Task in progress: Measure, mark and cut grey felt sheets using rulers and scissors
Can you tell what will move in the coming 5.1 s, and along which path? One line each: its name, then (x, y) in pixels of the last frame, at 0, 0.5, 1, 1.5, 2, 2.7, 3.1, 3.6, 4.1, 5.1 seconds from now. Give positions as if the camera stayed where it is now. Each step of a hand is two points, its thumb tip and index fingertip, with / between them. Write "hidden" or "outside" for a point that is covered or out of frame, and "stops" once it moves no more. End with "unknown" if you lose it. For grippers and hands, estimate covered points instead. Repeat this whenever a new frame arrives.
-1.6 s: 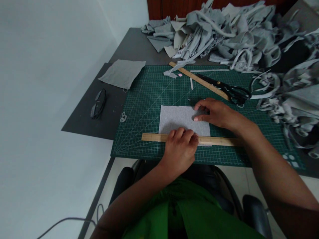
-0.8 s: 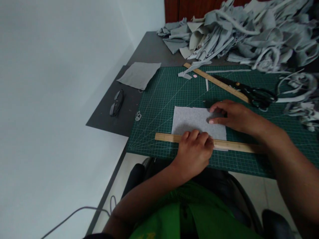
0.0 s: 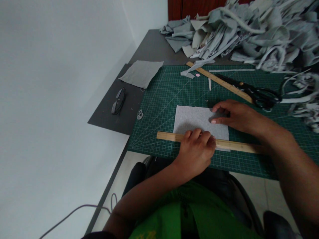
wooden ruler: (210, 143) (206, 140) (203, 139) (203, 139) (203, 139) (204, 139) (207, 141) (208, 141) (204, 140) (205, 140)
left hand: (211, 146)/(213, 140) (210, 144)/(213, 138) (206, 143)/(214, 138) (205, 142)/(215, 138) (205, 142)/(214, 138) (206, 142)/(215, 138) (207, 145)/(213, 140) (207, 144)/(214, 141) (207, 142)/(214, 139) (203, 143)/(214, 139)
right hand: (210, 120)/(211, 113) (228, 100)/(225, 103) (227, 104)/(222, 101) (227, 104)/(229, 103) (227, 105)/(228, 104) (227, 105)/(225, 104) stops

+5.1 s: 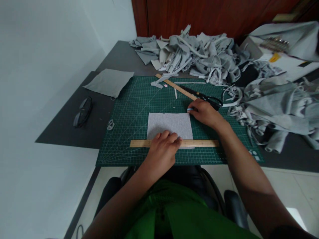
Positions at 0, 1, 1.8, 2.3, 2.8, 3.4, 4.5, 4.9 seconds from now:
light blue tailor's chalk: (190, 110) (187, 142) (190, 139) (194, 144) (196, 149) (195, 149) (175, 149) (181, 149)
left hand: (173, 147)/(182, 141) (165, 134)/(172, 131) (162, 141)/(169, 146) (162, 141)/(166, 147) stops
right hand: (188, 111)/(187, 112) (185, 144)/(184, 143) (189, 141)/(186, 139) (196, 143)/(189, 140) (200, 151)/(195, 150) (201, 151)/(194, 149) (183, 152)/(174, 151) (173, 151)/(164, 150)

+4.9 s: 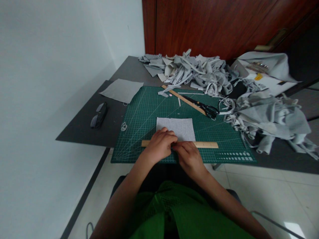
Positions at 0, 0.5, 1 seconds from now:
light blue tailor's chalk: (187, 148) (193, 148) (199, 148)
right hand: (180, 150)/(171, 149) (180, 151)/(176, 152) (207, 152)/(198, 151)

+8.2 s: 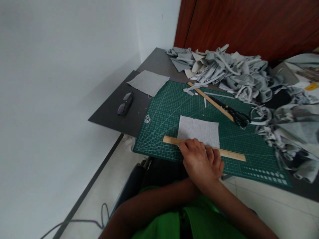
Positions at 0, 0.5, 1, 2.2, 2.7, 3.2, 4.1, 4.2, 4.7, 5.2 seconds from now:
wooden ruler: hidden hidden hidden (198, 146) (198, 145) (199, 144) (210, 141) (213, 141) (216, 133) (213, 134)
light blue tailor's chalk: (178, 145) (190, 144) (206, 143) hidden hidden hidden hidden hidden hidden hidden
right hand: (197, 150)/(197, 145) (196, 150)/(192, 147) (207, 145)/(208, 145) (228, 153)/(220, 152) (229, 153)/(221, 149) (227, 154)/(226, 152) (236, 160)/(238, 162) (239, 159)/(241, 162) (223, 144)/(225, 152) (218, 148)/(215, 140)

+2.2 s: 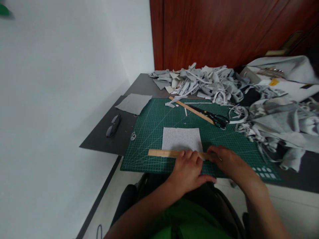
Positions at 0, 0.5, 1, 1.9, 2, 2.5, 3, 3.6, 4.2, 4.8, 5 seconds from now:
wooden ruler: (185, 155) (183, 153) (183, 152) (195, 147) (197, 147) (196, 139) stops
left hand: (217, 182)/(197, 161) (201, 157)/(192, 139) (196, 155)/(192, 136) (196, 155)/(187, 136) (196, 155)/(186, 136) (197, 156)/(185, 138) (195, 154)/(185, 138) (194, 155)/(190, 139) (195, 155)/(194, 140) stops
right hand: (213, 156)/(207, 156) (214, 156)/(207, 154) (212, 158)/(211, 156) (221, 162)/(224, 164) (222, 161)/(226, 163) (203, 149)/(207, 156) (201, 153)/(198, 146) (198, 152)/(196, 141) (202, 154)/(197, 143) (225, 144)/(218, 144) (225, 145)/(219, 144)

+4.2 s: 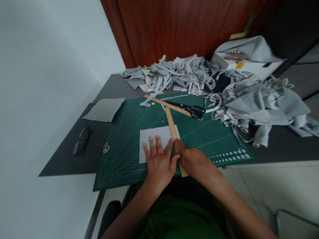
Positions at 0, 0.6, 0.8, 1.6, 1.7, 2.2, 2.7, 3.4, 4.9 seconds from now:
wooden ruler: (175, 140) (176, 140) (176, 140) (175, 140) (175, 140) (172, 139) (175, 136) (172, 136) (163, 156)
left hand: (176, 155)/(172, 139) (176, 155)/(173, 140) (177, 155)/(173, 140) (175, 155)/(169, 139) (175, 155)/(169, 139) (176, 155)/(168, 139) (175, 155)/(169, 139) (176, 156)/(169, 139) (175, 157)/(174, 152)
right hand: (182, 152)/(177, 142) (203, 137)/(198, 138) (204, 137)/(199, 137) (185, 169)/(188, 160) (181, 171)/(184, 162) (189, 164)/(194, 161) (198, 150)/(198, 148) (195, 147)/(196, 150) (187, 155)/(180, 150)

